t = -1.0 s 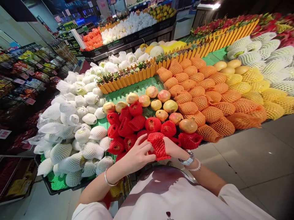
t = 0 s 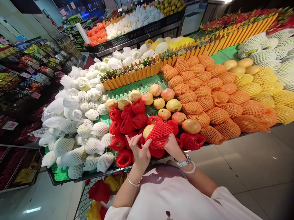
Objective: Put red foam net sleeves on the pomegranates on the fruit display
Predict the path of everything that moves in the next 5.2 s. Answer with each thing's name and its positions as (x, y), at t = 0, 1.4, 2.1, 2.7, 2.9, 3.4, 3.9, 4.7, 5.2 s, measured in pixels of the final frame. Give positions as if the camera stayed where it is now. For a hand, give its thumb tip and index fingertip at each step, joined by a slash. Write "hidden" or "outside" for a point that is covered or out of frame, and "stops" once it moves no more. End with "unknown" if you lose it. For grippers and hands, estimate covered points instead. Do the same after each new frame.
yellow pomegranate: (153, 134) (151, 152) (157, 146) (156, 144) (155, 144) (148, 147) (143, 144) (150, 139) (154, 138)
red foam net sleeve: (160, 134) (151, 152) (157, 146) (156, 144) (155, 144) (149, 147) (144, 144) (151, 139) (155, 138)
left hand: (143, 146)/(151, 141) (143, 137)/(160, 134) (139, 139)/(143, 132) (129, 141)/(132, 129) (138, 153)/(137, 129) (135, 141)/(136, 134) (133, 138)/(137, 133) unknown

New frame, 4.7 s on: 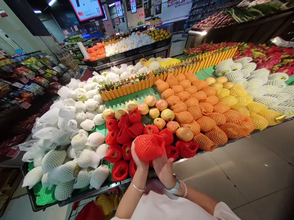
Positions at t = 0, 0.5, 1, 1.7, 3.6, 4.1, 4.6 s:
yellow pomegranate: (148, 147) (152, 147) (148, 148) (165, 128) (146, 120) stops
red foam net sleeve: (149, 147) (153, 147) (149, 148) (166, 128) (146, 120) stops

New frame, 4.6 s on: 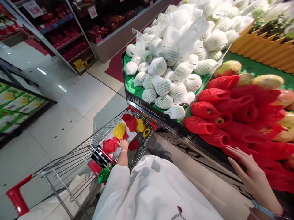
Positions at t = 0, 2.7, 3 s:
red foam net sleeve: (120, 139) outside outside
left hand: (134, 140)/(132, 137) (259, 165)/(276, 148) (265, 171)/(293, 159)

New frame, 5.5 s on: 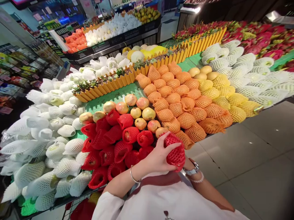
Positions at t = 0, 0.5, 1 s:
red foam net sleeve: (175, 152) (180, 150) (185, 148)
left hand: (180, 171)/(181, 144) (170, 158)/(164, 137) (149, 119)/(157, 116)

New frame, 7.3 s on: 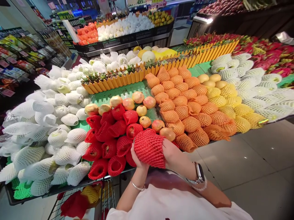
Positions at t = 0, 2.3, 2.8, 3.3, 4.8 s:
red foam net sleeve: (150, 149) (157, 131) (156, 132) (156, 131) (169, 113)
yellow pomegranate: (149, 149) (155, 131) (155, 132) (156, 131) (169, 113)

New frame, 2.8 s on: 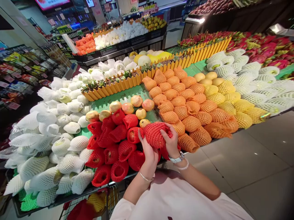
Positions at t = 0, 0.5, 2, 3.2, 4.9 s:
red foam net sleeve: (156, 134) (156, 134) (168, 115) (151, 113) (154, 121)
yellow pomegranate: (155, 134) (156, 134) (168, 115) (151, 113) (154, 121)
pink pomegranate: (148, 105) (148, 105) (148, 104) (139, 103) (139, 103)
left hand: (146, 134)/(144, 128) (144, 137)/(143, 130) (150, 111)/(152, 101) (132, 99)/(130, 92) outside
right hand: (160, 129)/(162, 123) (168, 127)/(158, 126) (163, 121)/(171, 109) (150, 119)/(153, 105) unknown

